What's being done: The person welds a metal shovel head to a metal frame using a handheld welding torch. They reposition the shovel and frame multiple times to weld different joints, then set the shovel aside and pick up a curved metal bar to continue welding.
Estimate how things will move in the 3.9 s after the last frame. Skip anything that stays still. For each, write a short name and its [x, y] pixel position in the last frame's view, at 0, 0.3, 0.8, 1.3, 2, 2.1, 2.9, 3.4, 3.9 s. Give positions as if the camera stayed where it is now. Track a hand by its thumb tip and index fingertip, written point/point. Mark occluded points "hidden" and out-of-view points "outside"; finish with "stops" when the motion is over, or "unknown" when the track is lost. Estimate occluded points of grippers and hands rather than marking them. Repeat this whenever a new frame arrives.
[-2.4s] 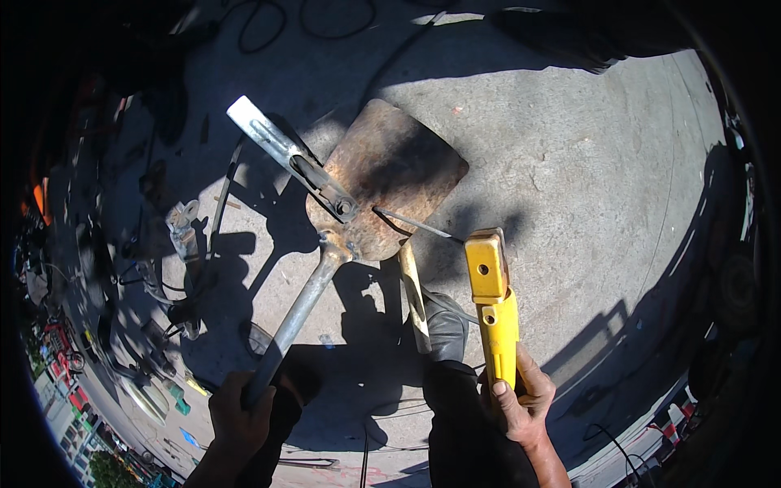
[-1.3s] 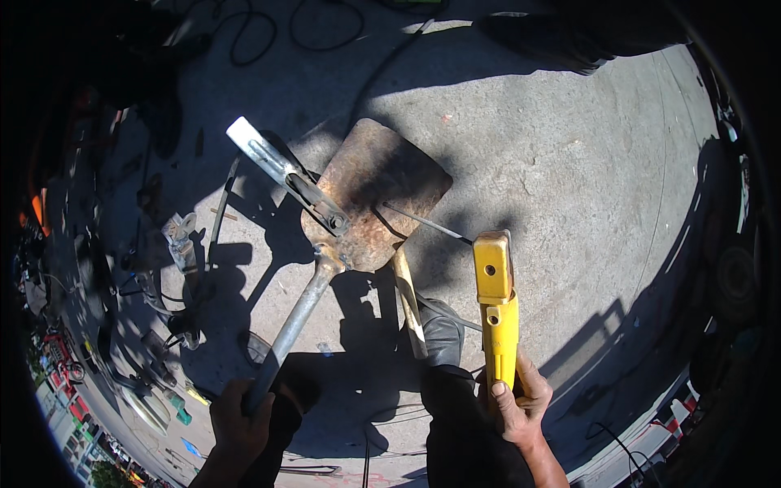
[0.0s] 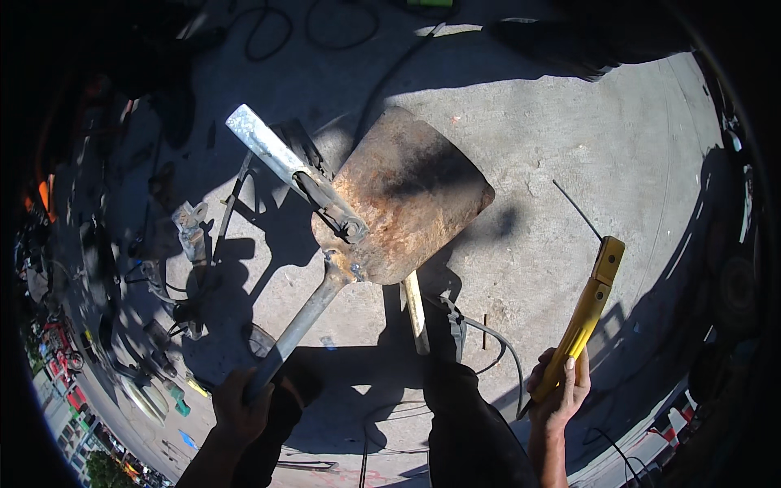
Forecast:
rusty shovel with metal handle: [354, 256] [450, 156] [487, 161] [487, 161] [477, 165] [475, 167] [470, 164] [548, 190] [557, 190]
silver welding ground clamp: [297, 174] [397, 92] [420, 158] [420, 158] [416, 161] [421, 159] [427, 152] [328, 307] outside
yellow welding electrode holder: [586, 315] [592, 324] [604, 324] [570, 302] [544, 301] [544, 296] [555, 294] [594, 349] [597, 392]
left hand: [271, 387]/[255, 374] [380, 305]/[368, 289] [475, 286]/[462, 290] [402, 157]/[384, 158] [402, 169]/[384, 153] [410, 174]/[387, 156] [416, 183]/[388, 165] [284, 385]/[289, 308] outside/[246, 464]
right hand: [573, 357]/[570, 335] [576, 364]/[578, 342] [587, 357]/[576, 353] [528, 324]/[530, 323] [505, 319]/[522, 312] [505, 318]/[522, 310] [517, 331]/[533, 313] [535, 374]/[539, 363] [538, 419]/[544, 404]

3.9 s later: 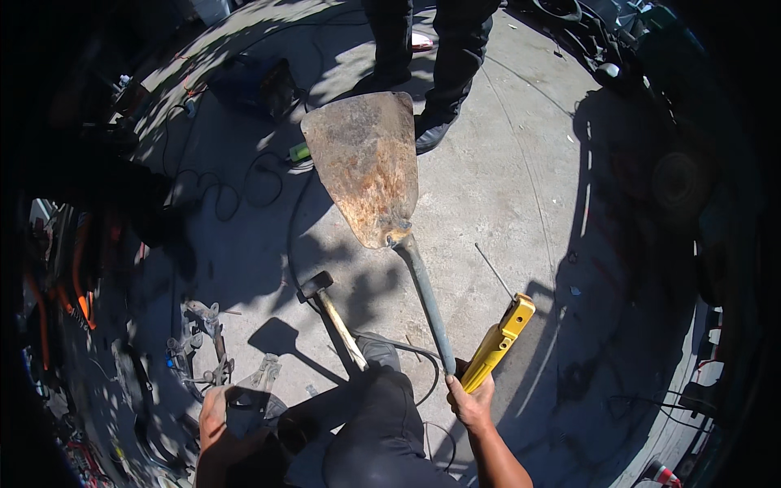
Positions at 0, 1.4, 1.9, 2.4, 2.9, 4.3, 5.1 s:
rusty shovel with metal handle: [397, 233] [520, 212] stops
silver welding ground clamp: [254, 390] [199, 437] [151, 465] outside [166, 472] [163, 446] [180, 367]
yellow welding electrode holder: [498, 343] [557, 377] [582, 411] [590, 392] [522, 366] [328, 291] [359, 292]
left hand: [260, 429]/[240, 394] [219, 447]/[185, 428] [169, 464]/[175, 453] [173, 482]/[172, 472] [198, 486]/[194, 460] [176, 467]/[178, 461] [187, 400]/[178, 379]
right hand: [448, 378]/[454, 368] [512, 401]/[521, 391] [528, 426]/[533, 413] [524, 413]/[535, 402] [476, 400]/[480, 386] [330, 326]/[336, 325] [356, 328]/[361, 326]

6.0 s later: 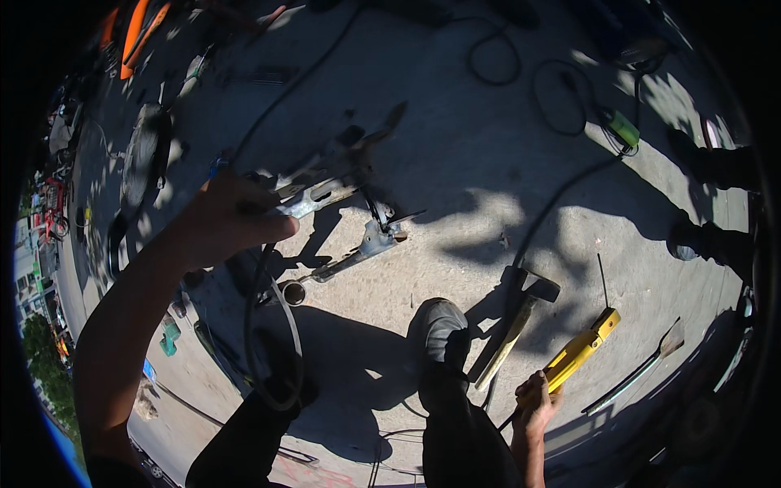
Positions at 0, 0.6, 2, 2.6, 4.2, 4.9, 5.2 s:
silver welding ground clamp: [311, 195] [304, 239] [405, 360] [408, 323] hidden [348, 118] [363, 127]
yellow welding electrode holder: [578, 351] [601, 349] [582, 351] [586, 356] [579, 340] [582, 348] [582, 349]
left hand: [291, 231]/[268, 230] [283, 275]/[273, 245] [397, 413]/[383, 371] [408, 362]/[408, 338] unknown
right hand: [543, 372]/[542, 373] [561, 378]/[566, 375] [542, 379]/[547, 379] [548, 382]/[551, 381] [542, 363]/[545, 365] [548, 366]/[550, 368] [548, 367]/[550, 370]

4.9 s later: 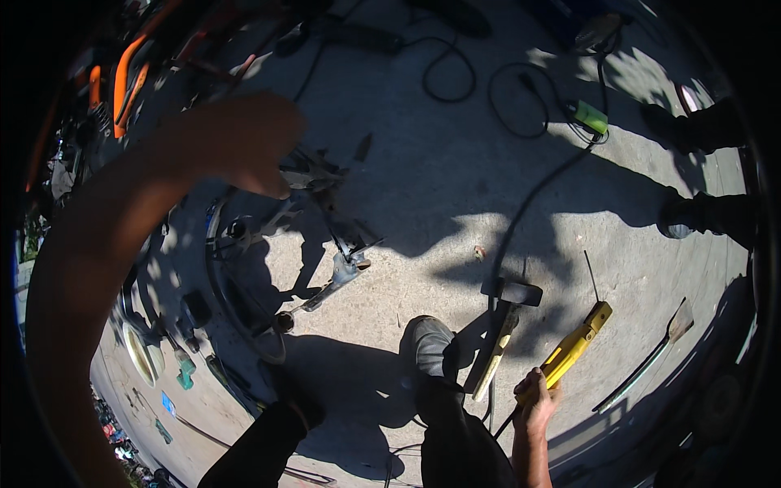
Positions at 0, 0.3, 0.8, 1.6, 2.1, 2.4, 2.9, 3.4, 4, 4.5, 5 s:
silver welding ground clamp: [305, 168] [320, 174] [310, 164] [310, 164] [325, 198] [326, 203] [306, 217] [356, 184] [380, 164] stops
yellow welding electrode holder: [572, 346] [573, 348] [571, 350] [584, 347] [585, 346] [575, 341] [572, 340] [564, 332] stops
U-shaped tubular metal frame: [293, 254] [293, 254] [293, 254] [333, 250] [314, 270] [314, 279] [309, 279] [319, 272] [309, 268] stops
left hand: [275, 183]/[272, 143] [283, 194]/[278, 152] [226, 203]/[221, 142] [284, 339]/[269, 324] [273, 358]/[254, 342] [277, 365]/[262, 351] [246, 362]/[244, 359] [248, 360]/[248, 348] [279, 292]/[276, 287] [354, 239]/[356, 238] [347, 239]/[345, 226]
right hand: [538, 369]/[542, 371] [539, 370]/[542, 373] [531, 371]/[533, 373] [561, 371]/[564, 373] [559, 371]/[561, 372] [553, 366]/[557, 365] [552, 362]/[553, 362] [550, 345]/[547, 349] [549, 349]/[548, 352] [546, 354]/[544, 356] [547, 356]/[545, 359]

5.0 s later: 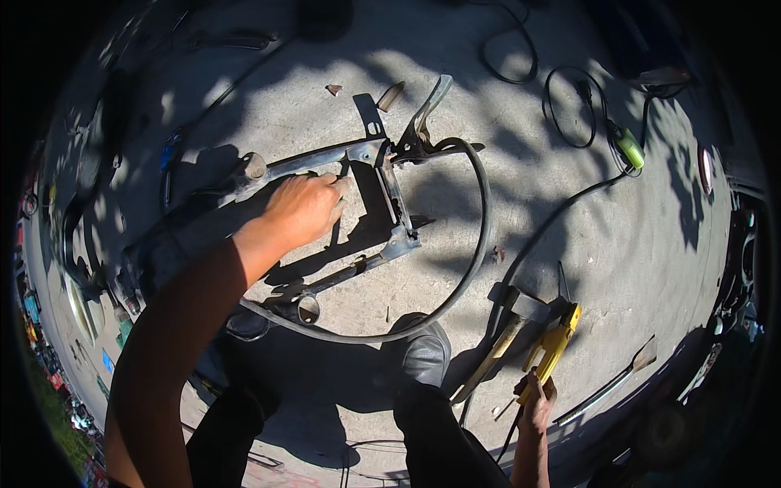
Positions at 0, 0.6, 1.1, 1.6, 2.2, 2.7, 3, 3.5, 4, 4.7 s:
left hand: [338, 204]/[338, 187] [344, 201]/[355, 186] [350, 202]/[359, 189] [330, 204]/[327, 199] [175, 360]/[172, 352] [227, 460]/[230, 455] [223, 463]/[227, 458] [228, 472]/[232, 469] [226, 470]/[224, 467] [235, 470]/[240, 467]
right hand: [534, 372]/[528, 373] [533, 371]/[528, 372] [532, 371]/[527, 371] [529, 371]/[524, 372] [538, 370]/[529, 377] [549, 369]/[541, 375] [546, 373]/[548, 376] [548, 371]/[551, 368] [545, 374]/[552, 369] [543, 376]/[551, 370]

